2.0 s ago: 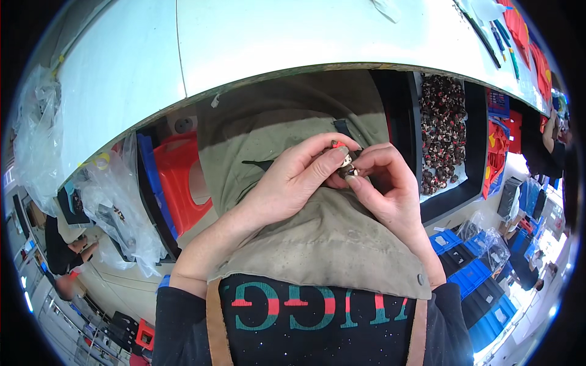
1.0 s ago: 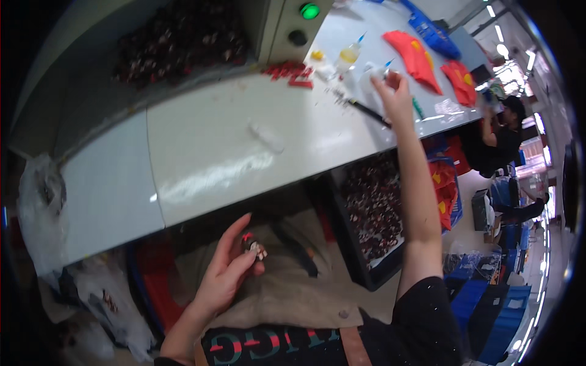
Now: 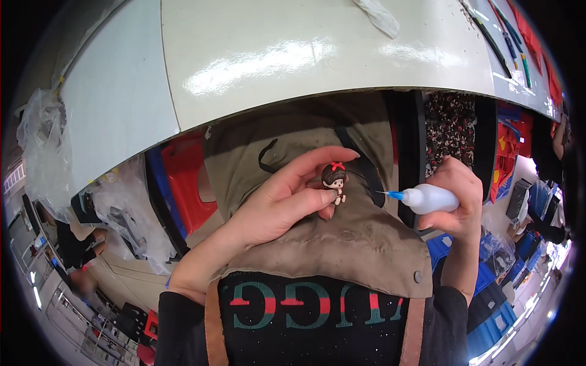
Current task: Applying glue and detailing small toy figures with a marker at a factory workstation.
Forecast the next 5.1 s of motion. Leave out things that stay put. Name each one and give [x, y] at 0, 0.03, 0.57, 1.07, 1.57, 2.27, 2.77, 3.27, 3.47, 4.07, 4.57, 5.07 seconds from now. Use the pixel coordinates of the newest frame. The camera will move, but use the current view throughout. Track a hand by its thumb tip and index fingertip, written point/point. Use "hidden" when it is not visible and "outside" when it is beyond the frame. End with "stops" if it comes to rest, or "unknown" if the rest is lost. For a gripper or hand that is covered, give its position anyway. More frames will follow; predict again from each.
small brown toy figure with red bow: [336, 181] [336, 182] [332, 185] [332, 184] [331, 185] [336, 180] [342, 176] [358, 171] [355, 175] [347, 189] [349, 189] [353, 194]
white glue bottle with blue nozzle: [428, 199] [427, 200] [404, 201] [400, 200] [399, 204] [469, 154] [497, 18] [503, 21] stops
left hand: [331, 194]/[349, 156] [332, 195]/[349, 156] [327, 199]/[345, 160] [329, 198]/[344, 159] [327, 199]/[345, 160] [331, 187]/[348, 149] [322, 171]/[337, 144] [347, 180]/[352, 153] [344, 183]/[347, 156] [338, 177]/[354, 156] [342, 178]/[354, 160] [348, 184]/[359, 161]
right hand: [411, 236]/[427, 184] [409, 236]/[425, 186] [390, 226]/[409, 194] [388, 226]/[410, 192] [387, 230]/[411, 193] [454, 173]/[462, 139] [490, 15]/[495, 15] [368, 194]/[376, 168] [365, 194]/[373, 170] [352, 203]/[361, 183] [357, 199]/[360, 186] [359, 200]/[363, 191]

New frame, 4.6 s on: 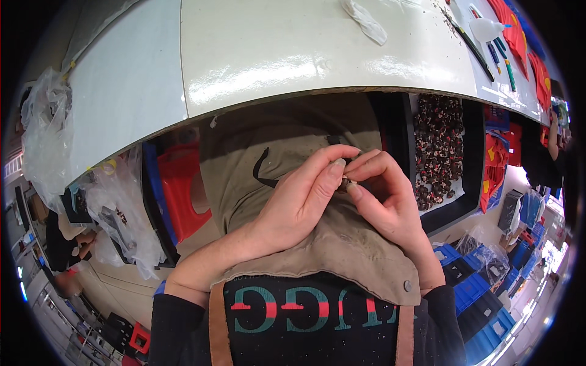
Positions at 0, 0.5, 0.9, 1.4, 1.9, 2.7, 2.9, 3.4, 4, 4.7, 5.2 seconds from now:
small brown toy figure with red bow: [345, 181] [349, 187] [340, 182] [344, 184] [339, 182] [342, 188] [339, 191] stops
left hand: [340, 167]/[350, 155] [345, 175]/[354, 158] [330, 171]/[343, 162] [340, 183]/[355, 172] [334, 178]/[350, 171] [337, 193]/[349, 173] [331, 194]/[348, 173] [328, 196]/[339, 179] [337, 201]/[345, 176] [331, 208]/[342, 171] [331, 203]/[341, 170]
right hand: [353, 193]/[356, 179] [355, 192]/[359, 184] [351, 195]/[357, 180] [358, 202]/[363, 193] [352, 198]/[356, 188] [351, 207]/[359, 195] [353, 208]/[357, 196] [351, 210]/[353, 198] [348, 209]/[353, 196] [346, 207]/[348, 197] [345, 204]/[348, 194]

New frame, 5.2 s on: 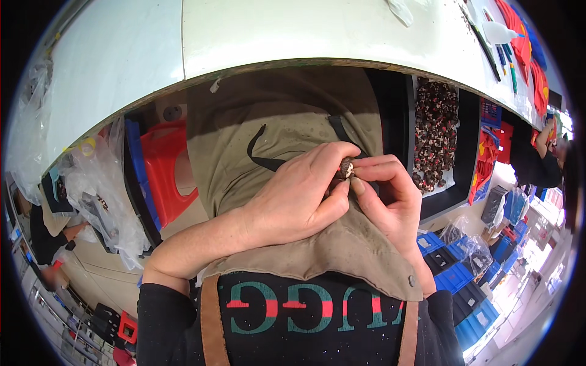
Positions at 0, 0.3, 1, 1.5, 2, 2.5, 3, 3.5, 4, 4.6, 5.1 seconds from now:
left hand: [341, 186]/[354, 150] [339, 187]/[350, 152] [336, 183]/[343, 152] [345, 155]/[353, 141] [339, 176]/[353, 130] [342, 170]/[354, 140] [348, 177]/[361, 159] [346, 171]/[355, 148] [348, 171]/[348, 149] [348, 143]/[364, 139] [357, 141]/[368, 137]
right hand: [355, 187]/[359, 176] [352, 187]/[358, 176] [353, 180]/[354, 172] [356, 186]/[368, 164] [353, 188]/[368, 173] [354, 191]/[363, 176] [355, 202]/[365, 187] [355, 191]/[366, 173] [355, 187]/[364, 168] [356, 184]/[369, 171] [359, 176]/[368, 166]

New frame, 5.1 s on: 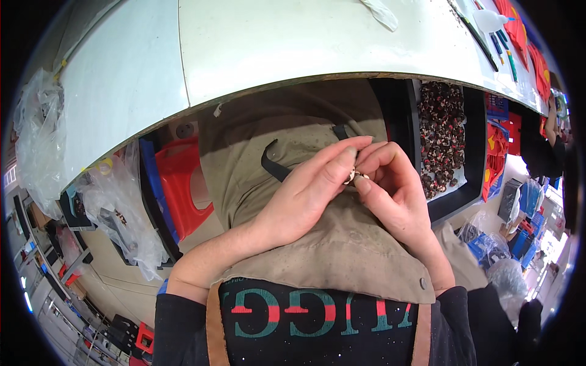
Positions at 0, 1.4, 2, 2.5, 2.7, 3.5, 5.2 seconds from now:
small brown toy figure with red bow: [353, 176] [357, 179] [346, 177] [348, 177] [348, 179] [338, 188] [335, 185]
left hand: [351, 151]/[366, 145] [347, 168]/[359, 137] [340, 157]/[356, 140] [343, 157]/[359, 148] [343, 156]/[361, 150] [330, 180]/[352, 162] [328, 176]/[347, 159]
right hand: [358, 184]/[366, 174] [358, 184]/[364, 173] [358, 182]/[357, 174] [354, 182]/[356, 173] [354, 184]/[356, 174] [349, 201]/[351, 193] [346, 199]/[348, 190]

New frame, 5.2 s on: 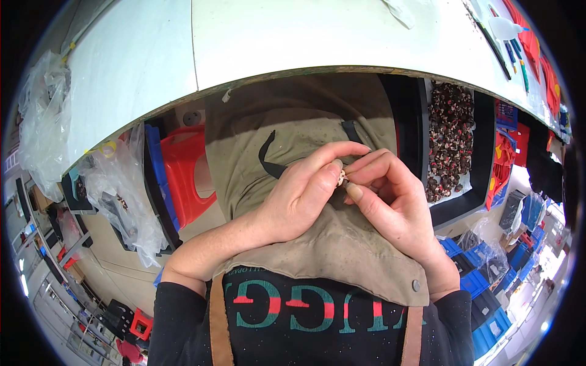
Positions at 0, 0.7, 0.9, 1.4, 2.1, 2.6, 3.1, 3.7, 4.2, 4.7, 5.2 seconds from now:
small brown toy figure with red bow: [342, 178] [339, 165] [340, 161] [336, 163] [344, 167] [347, 162] [361, 148] [346, 151] [348, 162] [349, 166] [351, 167]
left hand: [337, 167]/[356, 152] [332, 145]/[350, 137] [331, 142]/[350, 134] [328, 141]/[343, 132] [334, 144]/[351, 134] [344, 139]/[360, 123] [353, 169]/[360, 115] [341, 176]/[342, 113] [342, 185]/[352, 124] [344, 187]/[357, 122] [345, 189]/[354, 126]
right hand: [353, 192]/[356, 183] [357, 178]/[355, 170] [361, 173]/[361, 164] [363, 178]/[361, 168] [369, 179]/[367, 173] [367, 174]/[369, 162] [377, 169]/[387, 147] [368, 176]/[369, 156] [368, 177]/[369, 156] [365, 180]/[369, 151] [368, 183]/[362, 143]

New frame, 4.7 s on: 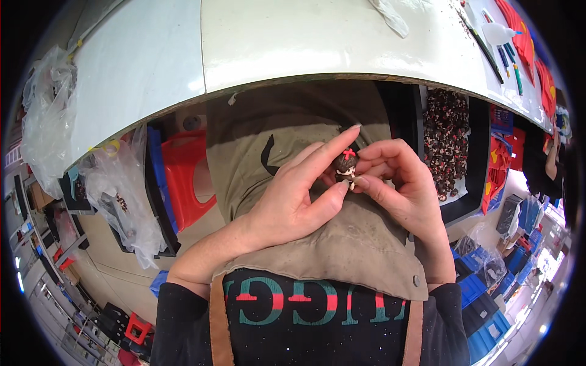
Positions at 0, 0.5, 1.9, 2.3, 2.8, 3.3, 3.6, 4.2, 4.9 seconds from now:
small brown toy figure with red bow: [346, 168] [347, 169] [353, 183] [354, 184] [357, 183] [359, 183] [360, 184] [363, 179] [368, 179]
left hand: [341, 188]/[353, 127] [342, 190]/[350, 131] [350, 200]/[361, 151] [351, 201]/[363, 153] [356, 202]/[366, 159] [356, 202]/[366, 158] [357, 201]/[368, 158] [363, 200]/[372, 154] [370, 206]/[377, 158]
right hand: [361, 181]/[364, 155] [364, 185]/[358, 147] [367, 198]/[363, 168] [368, 198]/[366, 171] [368, 199]/[369, 161] [367, 200]/[375, 160] [366, 200]/[378, 164] [370, 196]/[382, 160] [377, 190]/[382, 157]

